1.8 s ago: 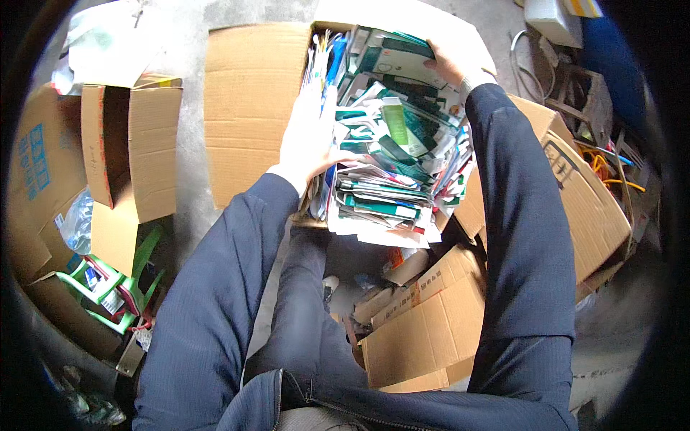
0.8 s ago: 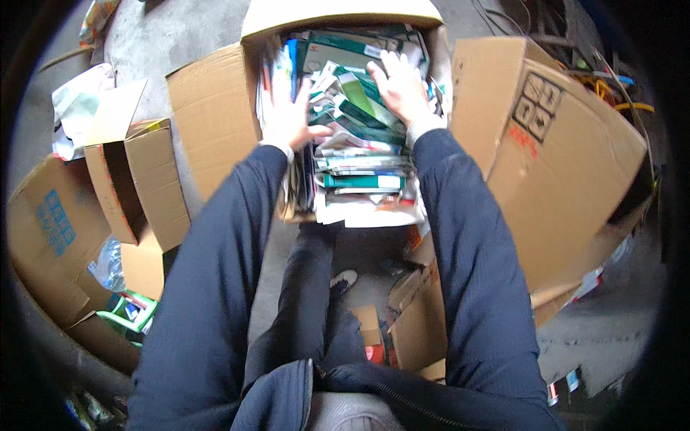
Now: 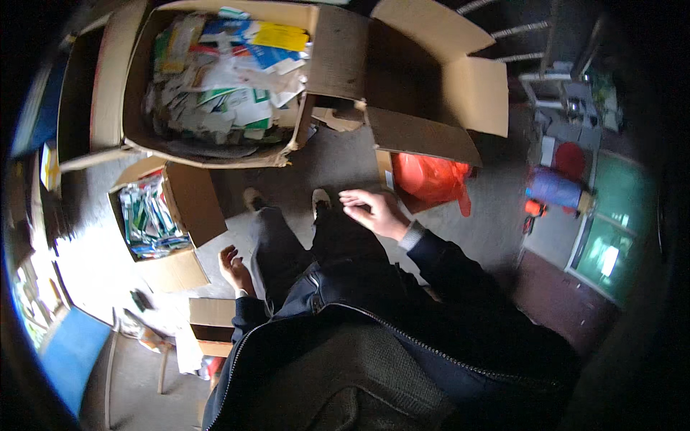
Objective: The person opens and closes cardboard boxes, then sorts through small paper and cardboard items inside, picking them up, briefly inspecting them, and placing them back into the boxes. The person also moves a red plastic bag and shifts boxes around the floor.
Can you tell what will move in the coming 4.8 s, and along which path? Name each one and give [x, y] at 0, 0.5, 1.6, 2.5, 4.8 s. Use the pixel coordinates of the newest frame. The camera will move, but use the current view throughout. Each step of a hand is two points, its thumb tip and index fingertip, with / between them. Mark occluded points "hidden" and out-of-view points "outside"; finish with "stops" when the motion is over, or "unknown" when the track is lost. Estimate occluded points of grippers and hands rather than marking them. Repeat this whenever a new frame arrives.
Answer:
left hand: [237, 260]/[231, 248] [291, 182]/[292, 172] [339, 228]/[327, 220] [323, 214]/[318, 209] [323, 321]/[324, 318]
right hand: [347, 212]/[344, 197] [435, 119]/[434, 107] unknown

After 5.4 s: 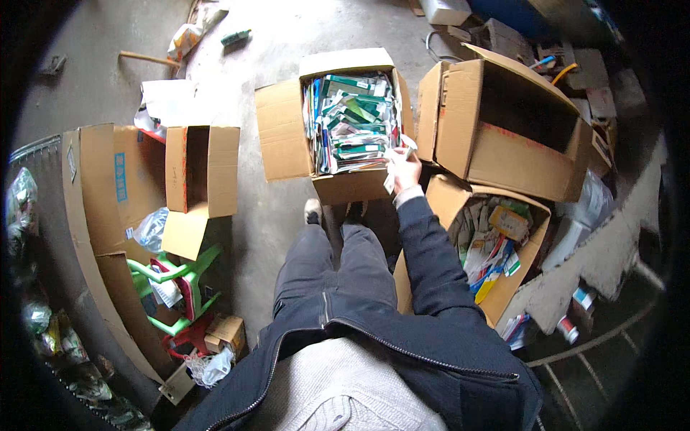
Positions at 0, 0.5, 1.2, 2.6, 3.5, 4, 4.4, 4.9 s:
empty brown cardboard box: [442, 388] [442, 388] [442, 388] [442, 388] [442, 388] [442, 388] [442, 388] [416, 413]
small white plastic bottle: [395, 156] [393, 127] [405, 238] [398, 278] [320, 359] hidden hidden hidden
white paper scraps: [403, 151] [393, 116] hidden hidden hidden hidden hidden hidden
left hand: [265, 301]/[266, 298] [264, 312]/[265, 310] [231, 208]/[234, 206] [228, 172]/[231, 169] [253, 201]/[259, 196] [230, 238]/[233, 230] [224, 244]/[228, 237] [214, 255]/[215, 249]
right hand: [388, 151]/[392, 151] [386, 121]/[390, 120] [417, 237]/[413, 234] [405, 283]/[404, 278] [323, 364]/[323, 360] [330, 359]/[329, 357] [371, 376]/[372, 363] [406, 393]/[411, 388]

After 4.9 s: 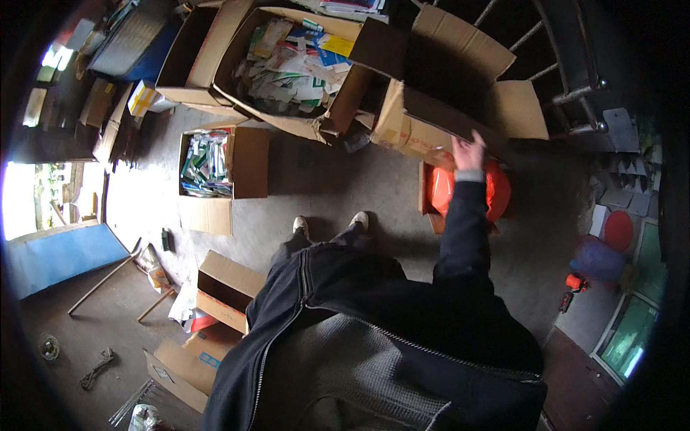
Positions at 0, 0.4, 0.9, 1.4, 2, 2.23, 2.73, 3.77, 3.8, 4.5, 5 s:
cardboard box full of flattened green and white cartons: [212, 165] [212, 165] [212, 165] [212, 165] [212, 165] [212, 165] [215, 169] [176, 190] [176, 192] [264, 242] [406, 175]
empty brown cardboard box: [447, 97] [476, 227] [437, 349] [411, 299] [459, 244] stops
left hand: [259, 301]/[260, 298] [240, 261]/[242, 257] [223, 259]/[227, 257] [236, 309]/[236, 307] [198, 269]/[199, 270] [184, 224]/[187, 225] [166, 196]/[170, 196] [138, 204]/[137, 208] [135, 206]/[134, 210] [199, 219]/[191, 223] [327, 111]/[316, 111]
right hand: [474, 130]/[468, 122] [521, 325]/[522, 312] [467, 359]/[467, 348] [416, 306]/[413, 303] [340, 234]/[348, 240] [300, 197]/[313, 202] [286, 177]/[293, 177] [259, 226]/[261, 226] [265, 235]/[268, 236] [338, 342]/[342, 340] [464, 305]/[474, 304]

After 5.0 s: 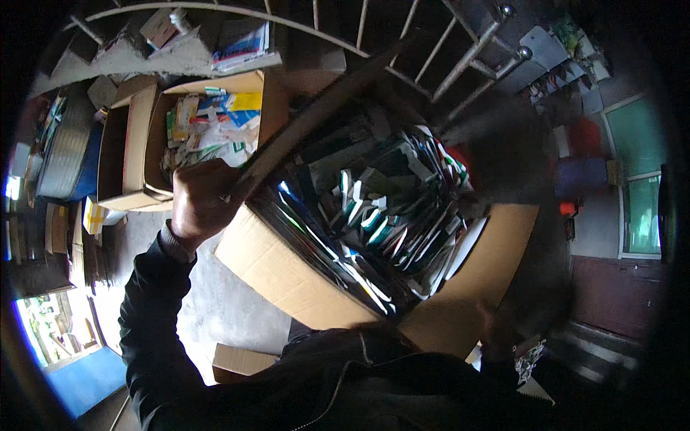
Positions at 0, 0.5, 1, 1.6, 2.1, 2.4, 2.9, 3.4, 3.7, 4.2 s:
cardboard box full of flattened green and white cartons: [361, 210] [367, 116] [369, 124] [366, 126] [363, 119] [361, 125] [363, 146] [365, 117] [358, 97] [355, 102]
left hand: [247, 178]/[237, 184] [284, 181]/[280, 188] [273, 191]/[267, 199] [262, 214]/[258, 219] [261, 227]/[258, 230] [271, 198]/[265, 195] [280, 130]/[268, 140] [280, 132]/[261, 142] [272, 99]/[255, 111] [265, 122]/[254, 122]
right hand: [481, 300]/[490, 293] [458, 150]/[456, 147] [459, 160]/[459, 161] [396, 68]/[408, 70] [415, 70]/[415, 68] [436, 123]/[425, 111] [458, 170]/[458, 175] [465, 143]/[465, 144] [444, 97]/[446, 101] [433, 108]/[437, 113]

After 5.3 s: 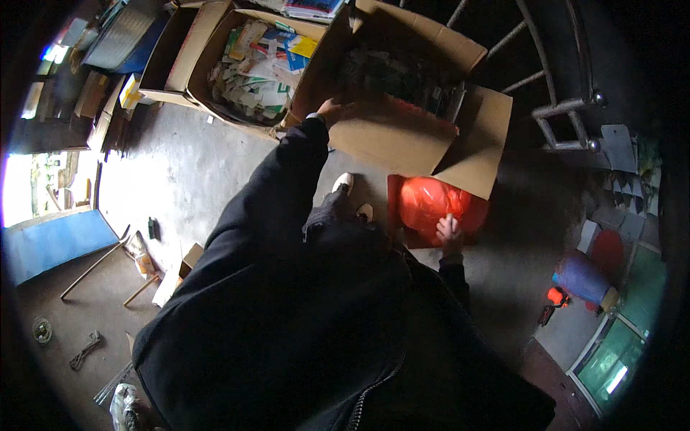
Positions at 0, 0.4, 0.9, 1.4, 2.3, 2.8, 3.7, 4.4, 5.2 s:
cardboard box full of flattened green and white cartons: [397, 97] [391, 91] [391, 91] [389, 96] [391, 108] [390, 111] [381, 113] [382, 101] [384, 111]
left hand: [345, 116]/[356, 100] [294, 211]/[291, 208] [261, 234]/[258, 229] [212, 211]/[212, 204] [359, 138]/[365, 117] [387, 114]/[391, 86] [373, 123]/[384, 102] [381, 116]/[391, 100] [385, 117]/[394, 104]
right hand: [448, 217]/[443, 216] [418, 251]/[417, 254] [428, 222]/[432, 219] [394, 125]/[415, 127] [371, 306]/[372, 310] [402, 105]/[428, 88] [455, 120]/[467, 117] [412, 146]/[425, 122] [383, 117]/[396, 99]

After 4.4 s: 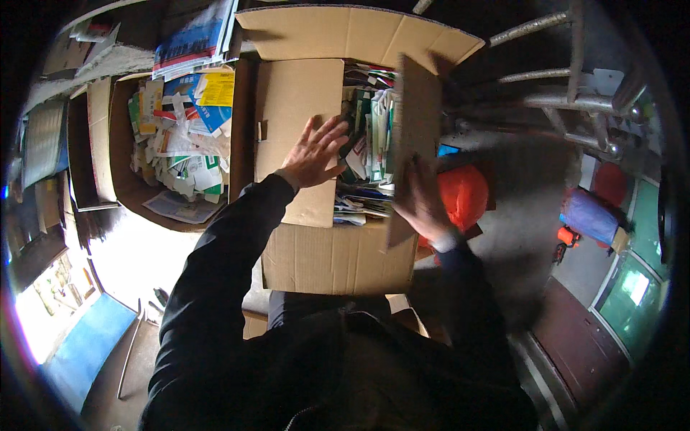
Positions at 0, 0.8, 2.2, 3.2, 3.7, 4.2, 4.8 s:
left hand: [345, 168]/[351, 139] [349, 156]/[356, 133] [380, 189]/[381, 156] [274, 146]/[258, 121] [284, 247]/[251, 220] [260, 258]/[235, 199] [263, 116]/[250, 132]
right hand: [395, 203]/[406, 169] [348, 159]/[357, 129] [412, 108]/[419, 80] [417, 110]/[444, 114] [414, 117]/[439, 112] [414, 119]/[435, 110] [417, 132]/[427, 134]

